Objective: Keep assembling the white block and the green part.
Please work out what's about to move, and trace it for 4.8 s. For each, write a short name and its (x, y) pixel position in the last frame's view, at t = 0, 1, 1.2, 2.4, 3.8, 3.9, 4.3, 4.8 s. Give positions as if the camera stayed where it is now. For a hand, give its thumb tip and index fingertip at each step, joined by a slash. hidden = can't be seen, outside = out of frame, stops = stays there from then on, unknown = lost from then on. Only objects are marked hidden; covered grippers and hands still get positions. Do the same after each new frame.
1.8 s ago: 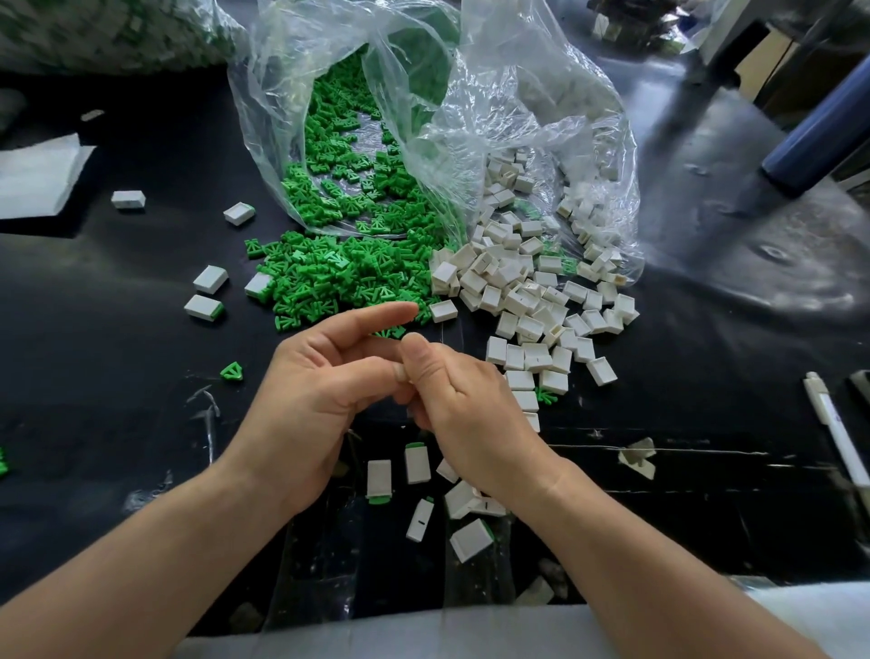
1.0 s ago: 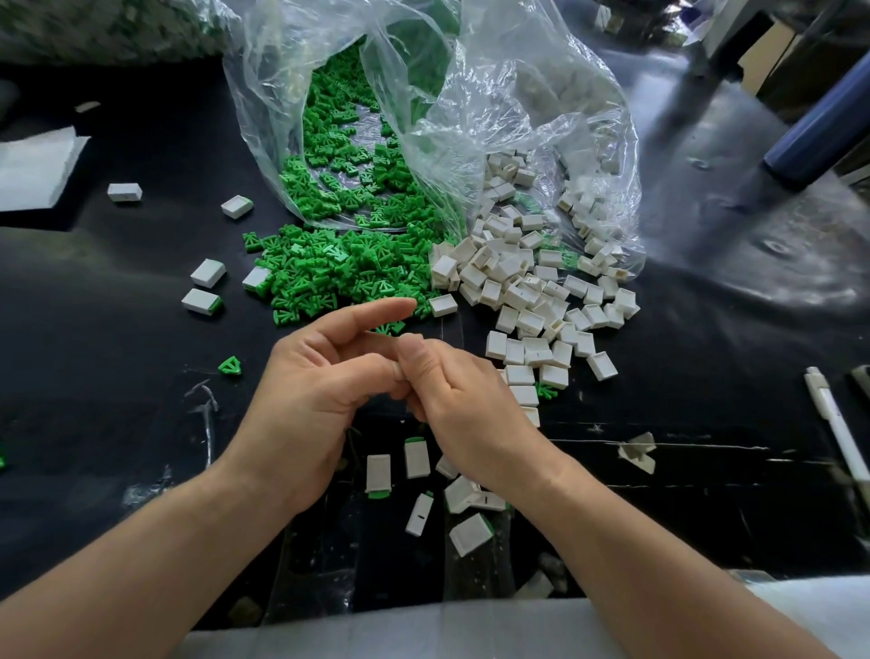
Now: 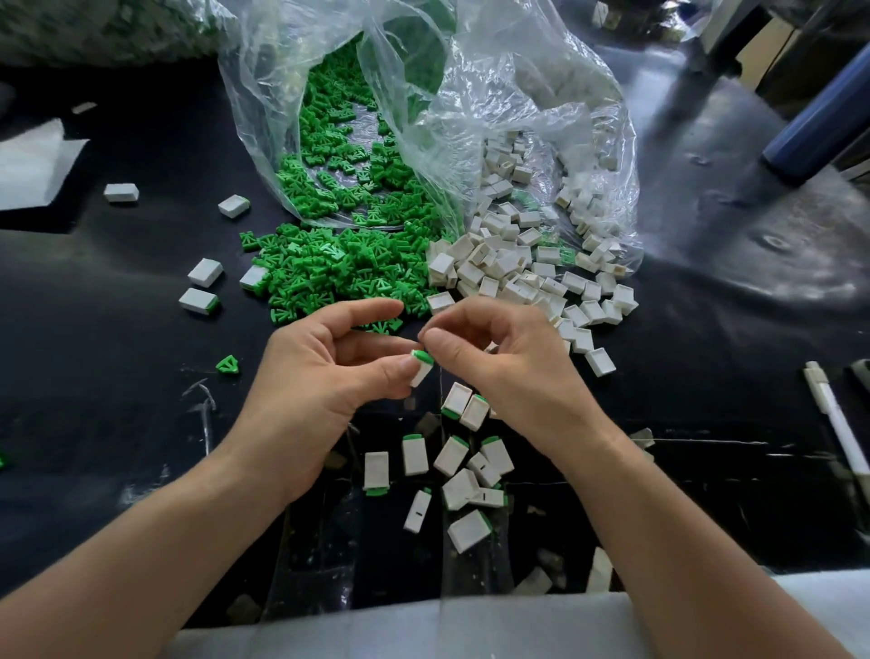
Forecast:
white block with green insert: (420, 367) (443, 477) stops
white plastic block: (493, 341) (493, 341) (498, 337) (359, 305) (379, 325) (375, 354) (405, 354) (408, 364)
left hand: (422, 370)/(415, 306) (433, 387)/(438, 344) (423, 373)/(425, 334) (366, 313)/(356, 270) (401, 318)/(402, 304) (397, 335)/(399, 319) (425, 350)/(426, 330) (427, 358)/(430, 332)
right hand: (416, 330)/(413, 342) (478, 332)/(479, 305) (479, 330)/(480, 311) (386, 357)/(370, 332) (427, 338)/(418, 323) (433, 335)/(420, 324) (429, 328)/(424, 316) (428, 335)/(414, 327)

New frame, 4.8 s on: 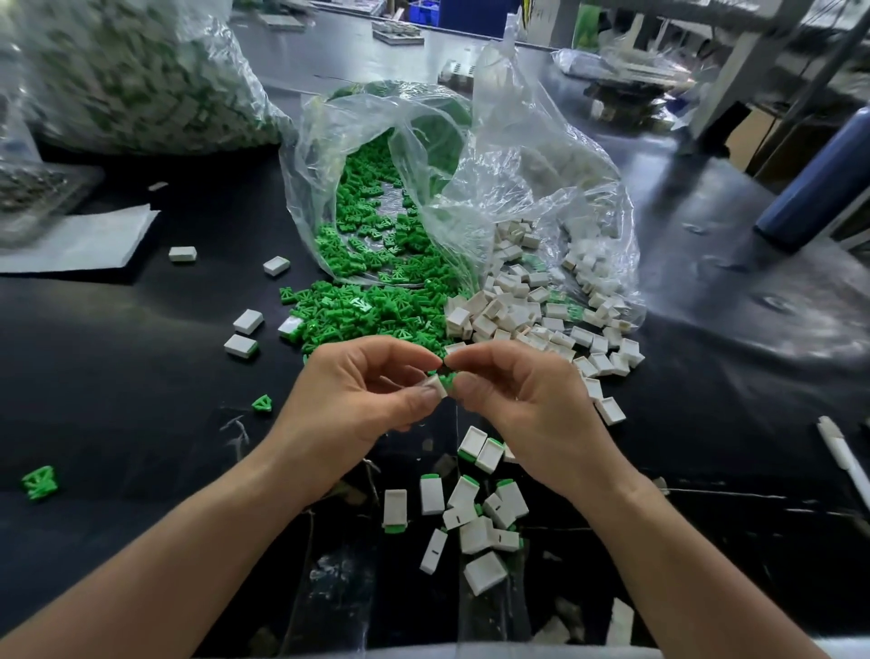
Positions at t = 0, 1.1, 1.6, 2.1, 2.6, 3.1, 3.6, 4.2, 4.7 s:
white plastic block: (434, 387) (428, 433) (434, 381) (442, 387) (442, 377) (441, 392) (439, 397) (437, 398) hidden
green plastic clip: (447, 382) (439, 432) (454, 376) (456, 382) (454, 374) (442, 383) (436, 386) hidden hidden
left hand: (446, 397)/(449, 373) (434, 437)/(467, 369) (440, 392)/(439, 320) (449, 402)/(451, 329) (449, 388)/(449, 312) (438, 388)/(450, 334) (435, 390)/(455, 341) (446, 401)/(456, 336) (437, 401)/(459, 341)
right hand: (446, 378)/(434, 369) (459, 430)/(459, 443) (482, 339)/(440, 393) (456, 349)/(425, 406) (456, 343)/(404, 409) (444, 360)/(413, 421) (437, 362)/(415, 429) (431, 361)/(414, 412) (429, 363)/(405, 396)

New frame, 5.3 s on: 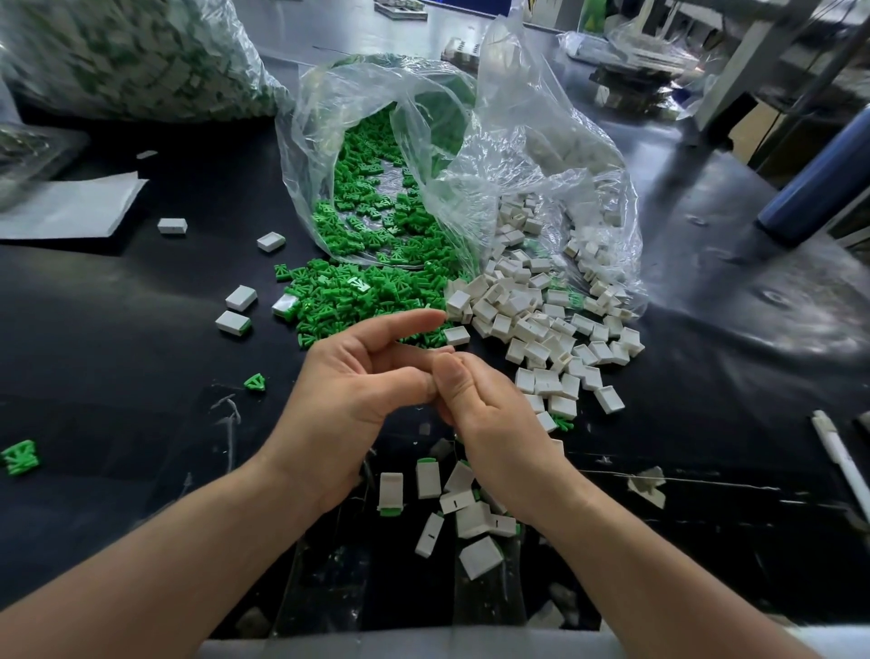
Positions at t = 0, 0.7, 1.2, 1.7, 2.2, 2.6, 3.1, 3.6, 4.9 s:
white plastic block: hidden (438, 368) (470, 471) stops
green plastic clip: hidden (444, 351) (484, 483) stops
white plastic block: (525, 380) (525, 380) (525, 380) (462, 365) (392, 325) (393, 321) (404, 327) (424, 344) (439, 368)
green plastic clip: hidden hidden hidden hidden hidden hidden (455, 368) (462, 346) (451, 365)
left hand: (442, 387)/(461, 321) (438, 363)/(442, 310) (424, 348)/(427, 322) (460, 398)/(472, 335) (410, 330)/(401, 300) (419, 336)/(407, 308) (427, 346)/(420, 316) (450, 357)/(430, 340) (456, 379)/(451, 334)
right hand: (429, 345)/(396, 371) (477, 315)/(437, 410) (487, 397)/(477, 377) (452, 356)/(460, 352) (439, 342)/(437, 301) (436, 354)/(420, 323) (439, 369)/(429, 348) (460, 340)/(463, 332) (443, 366)/(455, 390)

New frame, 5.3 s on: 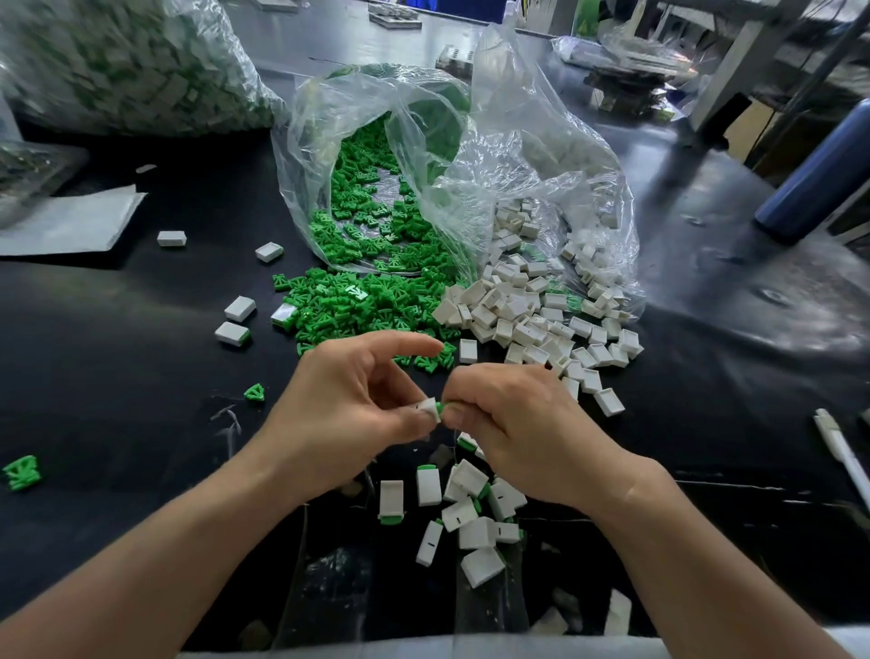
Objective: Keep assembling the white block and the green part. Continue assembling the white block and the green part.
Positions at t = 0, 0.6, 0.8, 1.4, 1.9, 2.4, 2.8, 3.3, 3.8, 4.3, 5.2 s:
white plastic block: (427, 409) (452, 376) (448, 375) (443, 371) (448, 375) (440, 377) (441, 377) (442, 377) (503, 461) stops
green plastic clip: (439, 408) (467, 372) (461, 369) (455, 370) (454, 368) (450, 366) (447, 364) (442, 361) hidden hidden hidden
white plastic block: hidden hidden hidden hidden hidden hidden (523, 383) (523, 383) (523, 383) (526, 381) (419, 369)
left hand: (443, 419)/(458, 345) (461, 392)/(465, 327) (457, 389)/(457, 320) (456, 382)/(449, 313) (449, 369)/(450, 307) (450, 368)/(455, 312) (438, 375)/(460, 315) (447, 368)/(452, 300) (476, 388)/(476, 358) (432, 360)/(442, 336) (419, 367)/(440, 338)
right hand: (437, 404)/(447, 418) (471, 322)/(416, 407) (461, 328)/(422, 399) (454, 335)/(417, 392) (457, 331)/(421, 403) (444, 345)/(412, 388) (441, 349)/(385, 364) (453, 331)/(411, 406) (510, 311)/(507, 328) (506, 374)/(507, 358) (495, 352)/(489, 357)

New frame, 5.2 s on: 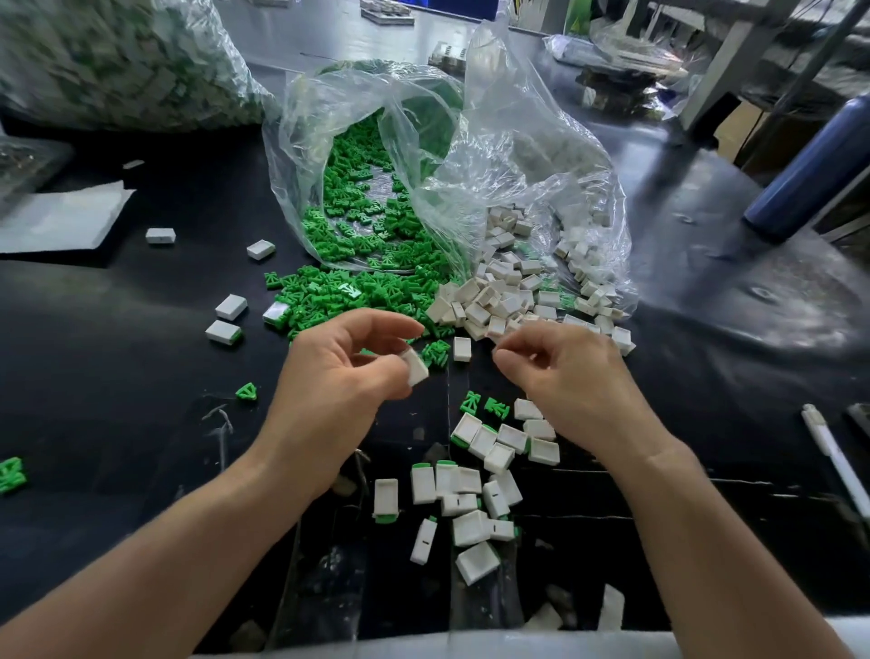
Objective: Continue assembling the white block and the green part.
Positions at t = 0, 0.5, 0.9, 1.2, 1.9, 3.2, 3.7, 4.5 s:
white plastic block: (413, 367) (425, 368) (428, 371) (432, 373) (425, 392) (439, 378) (443, 380) (437, 391)
green plastic clip: (496, 406) (482, 379) (469, 352) (446, 369) (436, 389) (449, 378) (448, 374) hidden
left hand: (413, 365)/(434, 336) (438, 376)/(444, 354) (445, 377)/(457, 352) (445, 383)/(447, 340) (439, 403)/(442, 339) (452, 394)/(447, 323) (451, 378)/(447, 317) (463, 404)/(470, 335)
right hand: (489, 350)/(483, 355) (484, 365)/(494, 371) (466, 357)/(455, 343) (444, 373)/(440, 361) (435, 383)/(453, 406) (449, 337)/(410, 407) (448, 340)/(416, 400) (435, 356)/(422, 410)

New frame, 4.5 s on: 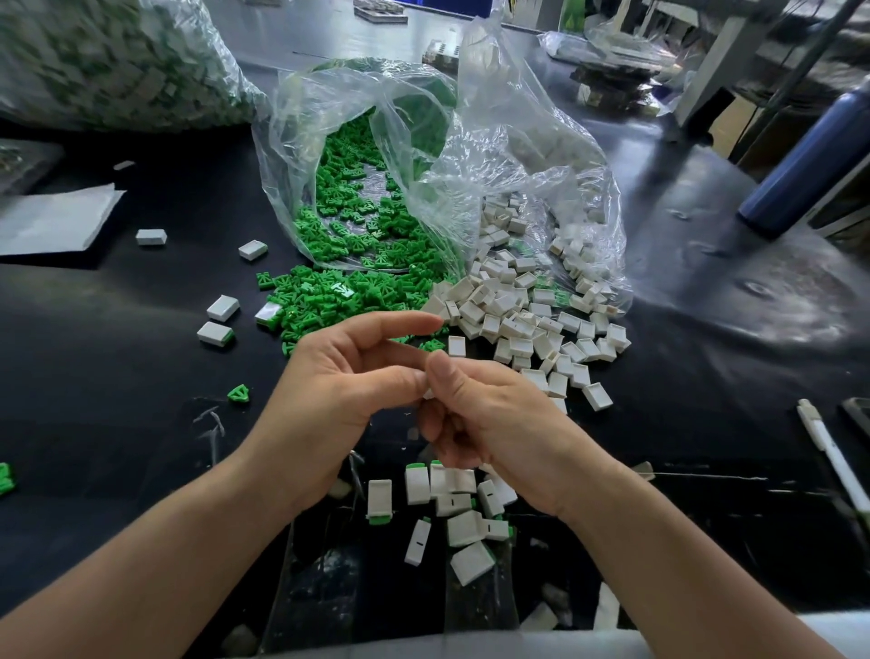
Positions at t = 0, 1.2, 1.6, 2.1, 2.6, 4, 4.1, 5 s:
white plastic block: (428, 391) hidden (429, 387) (395, 539) stops
green plastic clip: hidden hidden (427, 375) (413, 441) (399, 516) stops
white plastic block: (457, 347) (457, 347) (457, 347) (457, 347) (457, 347) (467, 368) (468, 370) (423, 360)
green plastic clip: (465, 401) (465, 401) (465, 401) (465, 401) (465, 401) hidden hidden (464, 331)
left hand: (455, 404)/(462, 334) (434, 392)/(441, 331) (433, 387)/(441, 322) (472, 422)/(477, 367) (417, 358)/(426, 334) (462, 404)/(447, 335) (469, 408)/(450, 329) (431, 370)/(438, 348)
right hand: (427, 355)/(415, 410) (410, 355)/(393, 392) (427, 335)/(406, 400) (500, 298)/(483, 347) (489, 365)/(432, 311) (421, 367)/(436, 365) (415, 363)/(428, 368) (454, 340)/(459, 322)

